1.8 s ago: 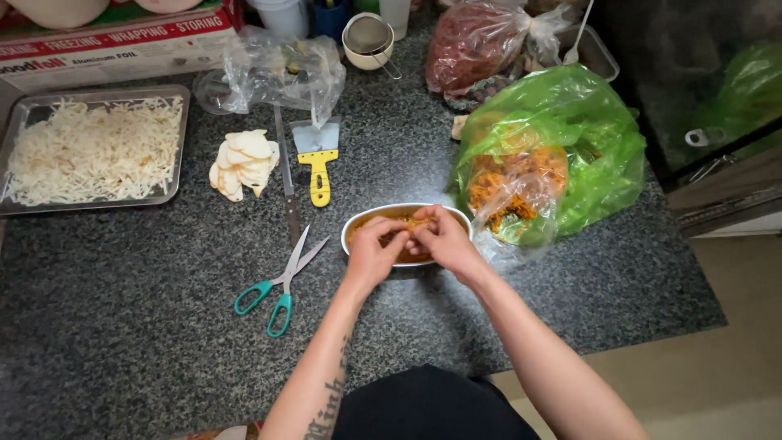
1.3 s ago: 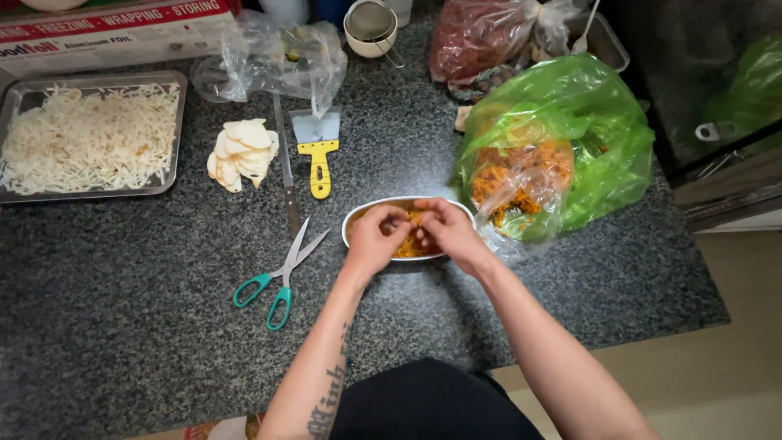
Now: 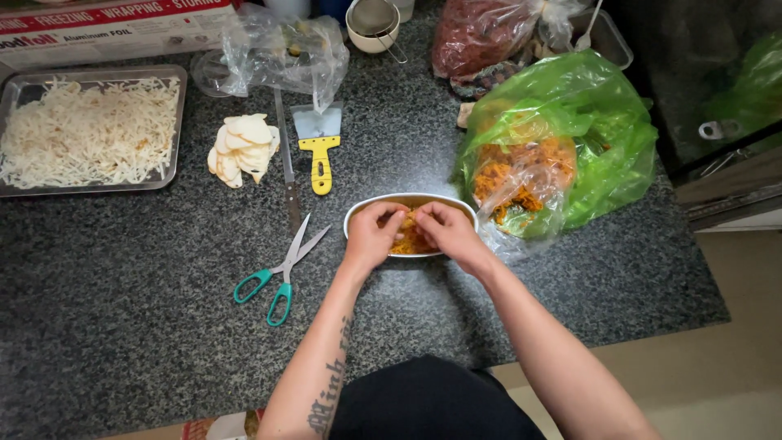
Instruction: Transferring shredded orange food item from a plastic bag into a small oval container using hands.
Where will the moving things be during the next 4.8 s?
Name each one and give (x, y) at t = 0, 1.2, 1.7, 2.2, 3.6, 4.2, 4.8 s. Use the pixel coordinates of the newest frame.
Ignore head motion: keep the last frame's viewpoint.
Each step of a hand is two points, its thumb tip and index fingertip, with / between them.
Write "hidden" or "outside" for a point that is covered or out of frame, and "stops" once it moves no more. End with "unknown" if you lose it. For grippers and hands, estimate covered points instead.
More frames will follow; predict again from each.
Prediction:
right hand: (420, 215)/(415, 220) (410, 225)/(410, 220) (411, 226)/(412, 222) (430, 208)/(424, 211) (426, 213)/(420, 207) stops

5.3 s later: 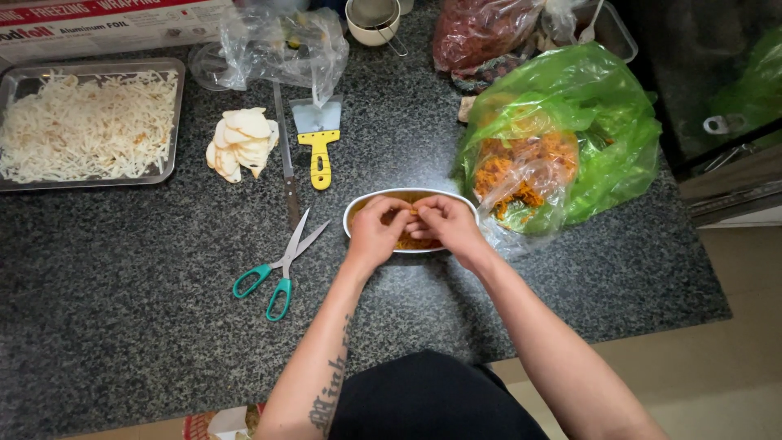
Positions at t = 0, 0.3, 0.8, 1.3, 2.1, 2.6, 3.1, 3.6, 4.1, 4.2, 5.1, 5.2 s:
left hand: (407, 215)/(410, 210) (397, 211)/(403, 204) (403, 218)/(407, 204) (402, 212)/(405, 208) (407, 220)/(406, 213) (394, 206)/(396, 202) (406, 221)/(404, 212) (407, 225)/(404, 218) (405, 228)/(401, 226) (405, 227)/(402, 224) (402, 222)/(400, 218) (396, 217)/(397, 213)
right hand: (423, 209)/(416, 205) (426, 211)/(422, 205) (411, 218)/(410, 216) (415, 215)/(413, 214) (413, 214)/(412, 216) (423, 207)/(418, 211) (412, 215)/(412, 214) (410, 215)/(409, 218) (410, 220)/(409, 224) (411, 221)/(410, 221) (416, 219)/(413, 217) (420, 215)/(416, 213)

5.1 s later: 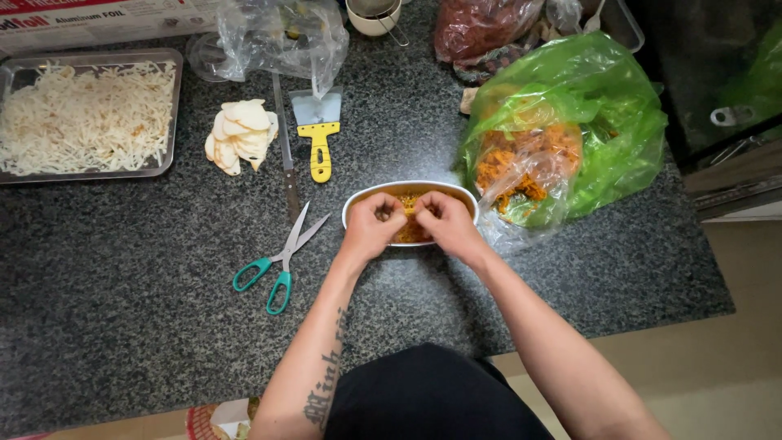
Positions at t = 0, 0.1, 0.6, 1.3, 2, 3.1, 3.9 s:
left hand: (403, 217)/(401, 213) (397, 213)/(399, 209) (403, 215)/(400, 209) (418, 230)/(414, 214) (406, 211)/(407, 206) (401, 206)/(403, 202) (411, 212)/(410, 200)
right hand: (418, 215)/(415, 213) (422, 210)/(418, 209) (413, 219)/(419, 206) (433, 194)/(419, 185) (413, 216)/(406, 195) (412, 211)/(411, 205) (420, 202)/(416, 210)

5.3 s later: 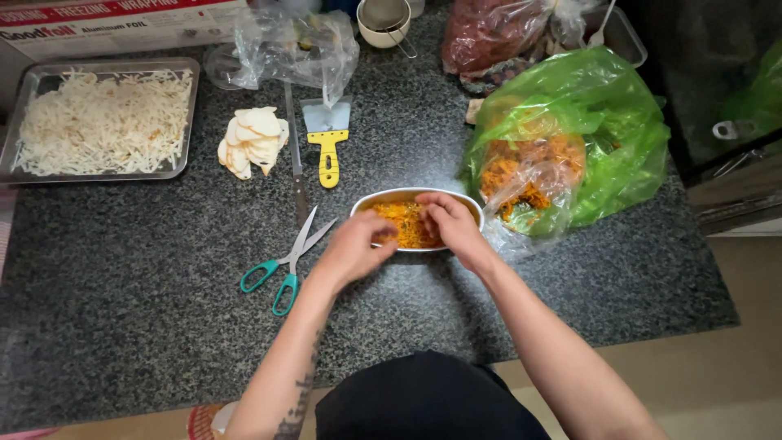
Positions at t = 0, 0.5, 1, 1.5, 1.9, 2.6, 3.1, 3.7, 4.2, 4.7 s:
clump of shredded orange food: (426, 214) (418, 210) (415, 213) (413, 208) (415, 207) (410, 210) (418, 213) (413, 207) (409, 212) (423, 211)
left hand: (393, 246)/(394, 234) (405, 226)/(410, 209) (415, 226)/(413, 219) (408, 216)/(406, 213) (409, 219)/(402, 213) (409, 227)/(405, 224) (396, 215)/(395, 213) (407, 221)/(403, 214) (410, 226)/(404, 222) (394, 213)/(396, 209)
right hand: (431, 208)/(417, 200) (426, 217)/(418, 192) (422, 211)/(418, 205) (416, 213)/(415, 211) (423, 208)/(420, 207) (413, 218)/(413, 217) (423, 211)/(419, 211) (420, 209)/(419, 208) (411, 218)/(413, 218) (427, 201)/(424, 200)

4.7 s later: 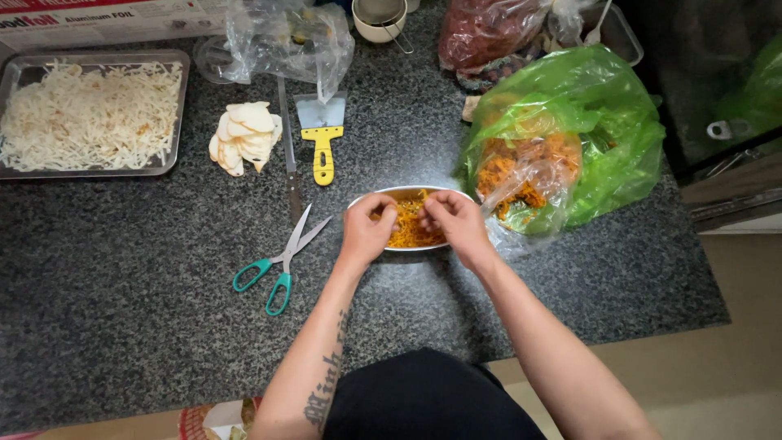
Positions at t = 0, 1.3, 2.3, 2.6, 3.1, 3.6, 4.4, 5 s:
clump of shredded orange food: (425, 213) (413, 210) (410, 211) (412, 213) (418, 217) (411, 214) (406, 216) hidden
left hand: (395, 214)/(398, 210) (409, 218)/(408, 212) (409, 224)/(404, 221) (411, 226)/(407, 221) (397, 217)/(397, 211) (410, 225)/(405, 220) (398, 218)/(400, 216) (389, 228)/(390, 221)
right hand: (429, 203)/(426, 201) (417, 215)/(415, 215) (414, 221)/(415, 215) (416, 221)/(414, 218) (421, 214)/(415, 214) (414, 220)/(414, 219) (411, 224)/(408, 212) (437, 219)/(437, 216)

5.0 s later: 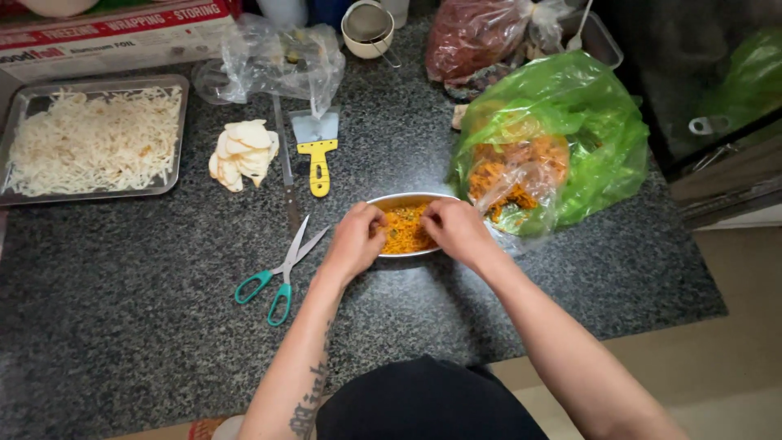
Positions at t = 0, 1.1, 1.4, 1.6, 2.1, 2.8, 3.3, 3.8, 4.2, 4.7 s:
clump of shredded orange food: hidden hidden (520, 207) (521, 206) (418, 213) (411, 213) (408, 217) (405, 217) (409, 215) (402, 217)
left hand: (382, 235)/(383, 228) (406, 232)/(402, 225) (405, 231)/(401, 225) (398, 228)/(401, 216) (410, 221)/(413, 208) (394, 220)/(397, 211) (409, 227)/(406, 209) (400, 224)/(402, 217) stops
right hand: (428, 224)/(429, 220) (497, 216)/(508, 210) (515, 216)/(514, 212) (524, 204)/(519, 201) (419, 218)/(415, 218) (417, 207)/(419, 212) (423, 204)/(408, 209) (421, 216)/(414, 208) (417, 215)/(412, 204) (404, 221)/(403, 220)

